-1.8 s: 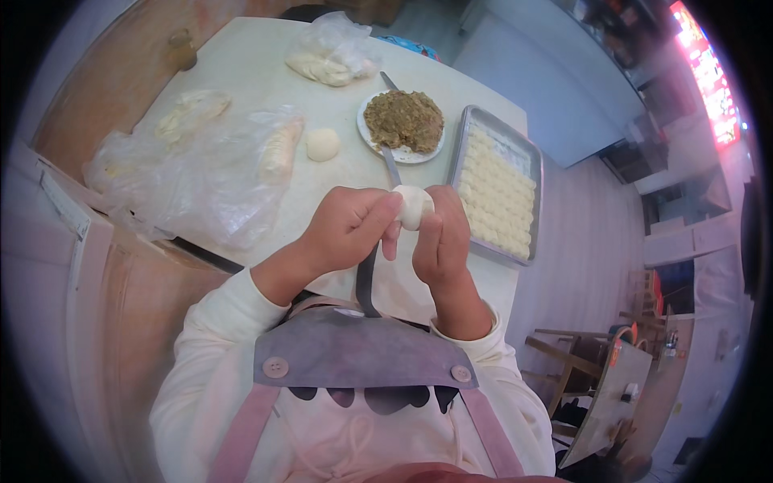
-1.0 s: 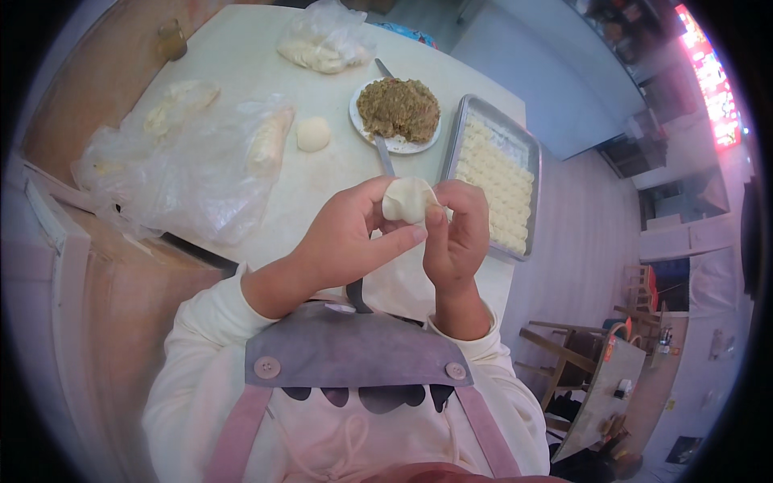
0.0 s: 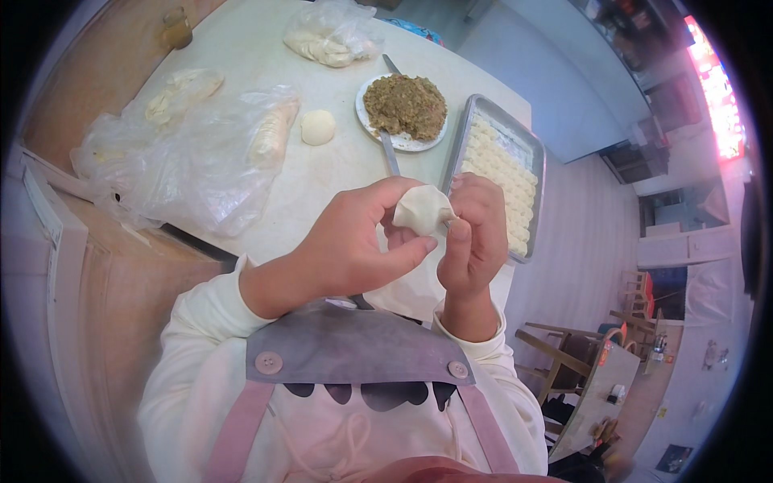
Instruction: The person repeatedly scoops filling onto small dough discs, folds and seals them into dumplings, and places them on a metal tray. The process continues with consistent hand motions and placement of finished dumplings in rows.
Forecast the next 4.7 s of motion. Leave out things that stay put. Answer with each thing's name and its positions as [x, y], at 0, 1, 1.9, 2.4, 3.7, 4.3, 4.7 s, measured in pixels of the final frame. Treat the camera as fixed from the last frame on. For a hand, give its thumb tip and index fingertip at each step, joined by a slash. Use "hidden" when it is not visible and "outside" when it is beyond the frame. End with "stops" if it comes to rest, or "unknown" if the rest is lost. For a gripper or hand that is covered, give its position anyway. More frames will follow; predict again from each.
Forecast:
metal filling spatula: [390, 155] [390, 155] [390, 155] [403, 132] [393, 137] [389, 139] hidden
dough wrapper dumpling: [423, 210] [506, 139] hidden hidden hidden hidden hidden
dough wrapper dumpling: hidden [315, 126] [316, 142] [358, 156] [364, 155] [361, 151] [385, 151]
left hand: [423, 246]/[432, 201] [324, 155]/[319, 147] [300, 128]/[312, 125] [346, 140]/[358, 143] [352, 138]/[362, 141] [350, 138]/[361, 138] [373, 136]/[388, 137]
right hand: [428, 217]/[444, 206] [510, 135]/[510, 142] [400, 173]/[405, 155] [412, 159]/[408, 147] [407, 160]/[402, 148] [402, 170]/[400, 159] [386, 167]/[388, 157]

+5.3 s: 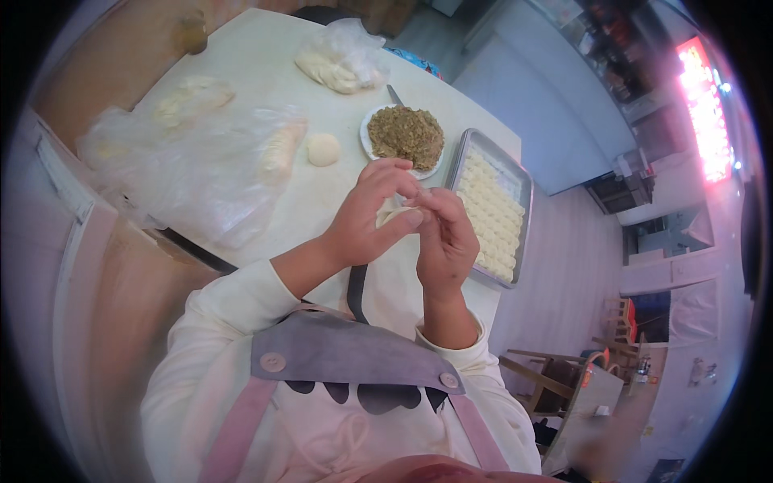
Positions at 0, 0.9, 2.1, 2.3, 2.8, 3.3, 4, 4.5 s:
dough wrapper dumpling: [393, 213] [412, 253] [414, 208] [412, 200] [424, 221] [426, 225] [494, 179] [496, 179]
left hand: [414, 207]/[416, 195] [414, 225]/[440, 230] [404, 202]/[394, 202] [395, 184]/[392, 196] [410, 216]/[400, 248] [431, 255]/[438, 215] [327, 188]/[320, 183] [322, 166]/[315, 161]
right hand: [413, 213]/[420, 198] [428, 228]/[389, 196] [443, 193]/[418, 187] [433, 203]/[409, 193] [433, 224]/[425, 223] [439, 232]/[440, 223] [493, 175]/[491, 180] [495, 176]/[495, 181]

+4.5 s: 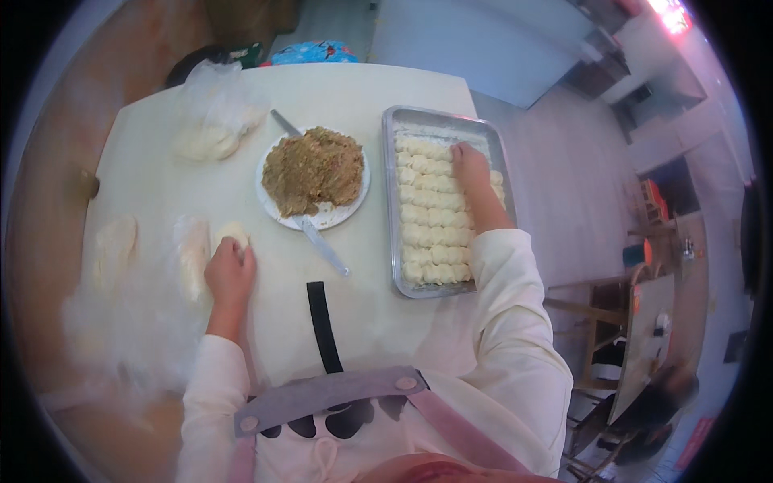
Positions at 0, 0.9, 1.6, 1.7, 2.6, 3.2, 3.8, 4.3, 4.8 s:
metal filling spatula: [324, 246] [308, 208] [302, 224] [303, 224] [307, 236] stops
dough wrapper dumpling: [232, 234] [279, 241] [298, 228] [299, 226] [288, 236] [285, 302] [283, 389] [299, 419] [302, 423]
left hand: [247, 250]/[237, 250] [261, 233]/[277, 226] [277, 219]/[290, 212] [278, 215]/[291, 208] [268, 224]/[280, 214] [281, 300]/[292, 278] [297, 398]/[320, 378] [281, 397]/[316, 382] [280, 422]/[330, 393]
right hand: [452, 147]/[457, 150] [336, 227]/[325, 208] [334, 242]/[319, 226] [328, 235]/[313, 221] [307, 240]/[298, 223] [301, 290]/[291, 276] [310, 379]/[287, 353] [290, 430]/[247, 372] [303, 411]/[251, 374]

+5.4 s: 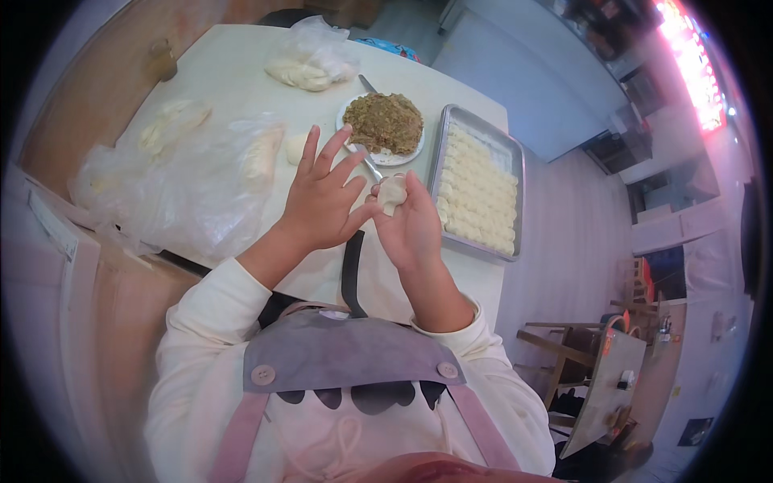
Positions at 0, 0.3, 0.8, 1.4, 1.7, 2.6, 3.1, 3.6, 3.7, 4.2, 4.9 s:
dough wrapper dumpling: [391, 193] [384, 186] [385, 191] [398, 203] [396, 201] [393, 195] [496, 159] [493, 160] hidden hidden hidden
dough wrapper dumpling: hidden hidden hidden hidden hidden hidden hidden [300, 148] [298, 149] [312, 161] [354, 168]
left hand: [378, 204]/[366, 185] [369, 177]/[368, 186] [363, 183]/[362, 219] [408, 228]/[411, 203] [407, 234]/[399, 195] [397, 213]/[402, 179] [317, 182]/[312, 171] [302, 165]/[296, 161] [300, 166]/[294, 162] [301, 149]/[313, 150] [344, 154]/[354, 155]
right hand: [416, 176]/[392, 172] [413, 175]/[385, 172] [395, 197]/[388, 203] [407, 215]/[406, 206] [404, 208]/[415, 203] [401, 192]/[405, 181] [496, 154]/[495, 158] [493, 156]/[494, 162] [492, 156]/[494, 160] [375, 184]/[375, 168] [387, 180]/[382, 169]

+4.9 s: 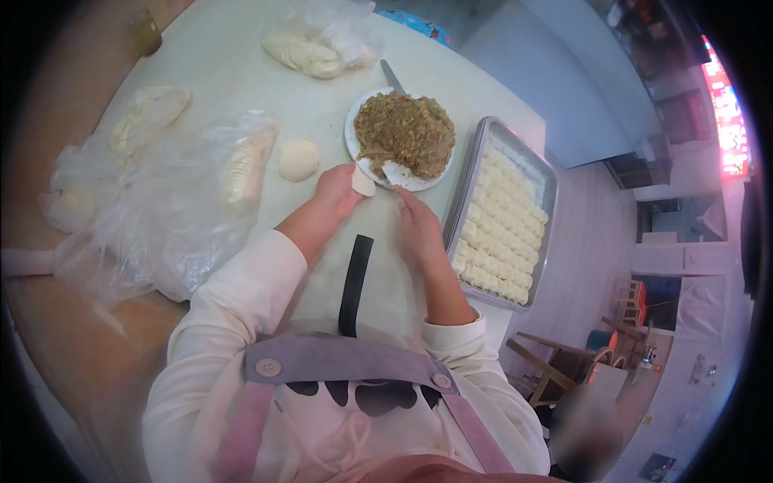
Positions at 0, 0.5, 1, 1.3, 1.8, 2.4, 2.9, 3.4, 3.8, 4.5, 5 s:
metal filling spatula: [384, 181] [378, 186] [373, 174] [370, 174] [390, 175] [393, 189] stops
dough wrapper dumpling: [362, 180] [356, 183] [358, 168] [358, 167] [366, 172] [384, 211] [401, 291] [407, 354] [398, 373] [404, 268] [402, 268]
left hand: [351, 163]/[364, 162] [340, 163]/[355, 163] [338, 152]/[361, 151] [340, 150]/[363, 149] [355, 153]/[370, 152] [389, 206]/[404, 199] [426, 304]/[437, 282] [404, 333]/[445, 321] [399, 356]/[445, 352] [404, 341]/[417, 249] [382, 253]/[374, 260]
right hand: [401, 205]/[397, 189] [402, 211]/[395, 190] [397, 209]/[390, 187] [394, 210]/[387, 188] [394, 194]/[396, 175] [404, 207]/[407, 195] [424, 290]/[430, 264] [400, 381]/[410, 296] [435, 347]/[364, 308] [451, 260]/[415, 236] [437, 264]/[400, 248]

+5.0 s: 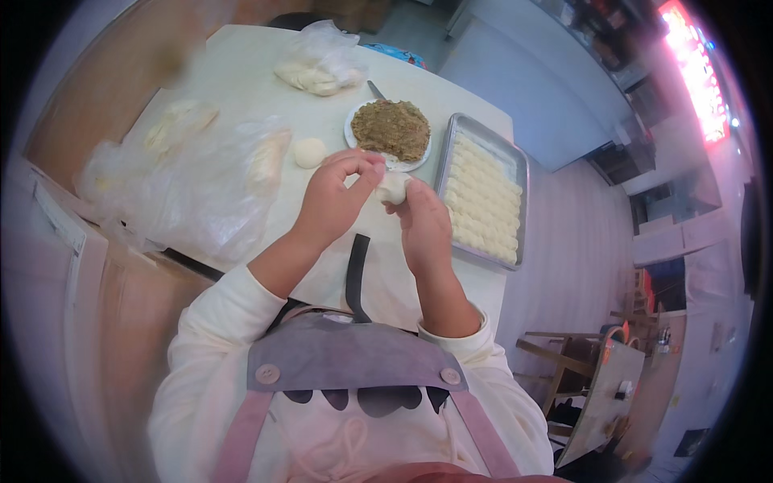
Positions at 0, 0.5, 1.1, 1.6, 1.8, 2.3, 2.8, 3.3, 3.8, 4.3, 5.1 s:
dough wrapper dumpling: [393, 187] [403, 199] [406, 202] [442, 190] [508, 176] [504, 176] hidden hidden hidden hidden hidden
dough wrapper dumpling: hidden hidden hidden hidden hidden [308, 152] [290, 161] [296, 168] [338, 175] [345, 171] [356, 178]
left hand: [377, 172]/[373, 185] [390, 193]/[384, 226] [415, 226]/[417, 191] [367, 199]/[362, 181] [317, 180]/[310, 174] [309, 167]/[303, 162] [277, 158]/[275, 156] [284, 155]/[291, 152] [323, 164]/[331, 161] [332, 157]/[341, 156] [346, 164]/[355, 166]
right hand: [417, 181]/[390, 175] [413, 200]/[409, 209] [417, 207]/[422, 196] [456, 182]/[451, 189] [509, 171]/[508, 178] [504, 171]/[506, 177] [496, 167]/[499, 170] [506, 167]/[507, 172] [500, 168]/[504, 163] [388, 190]/[386, 173] [404, 181]/[396, 169]

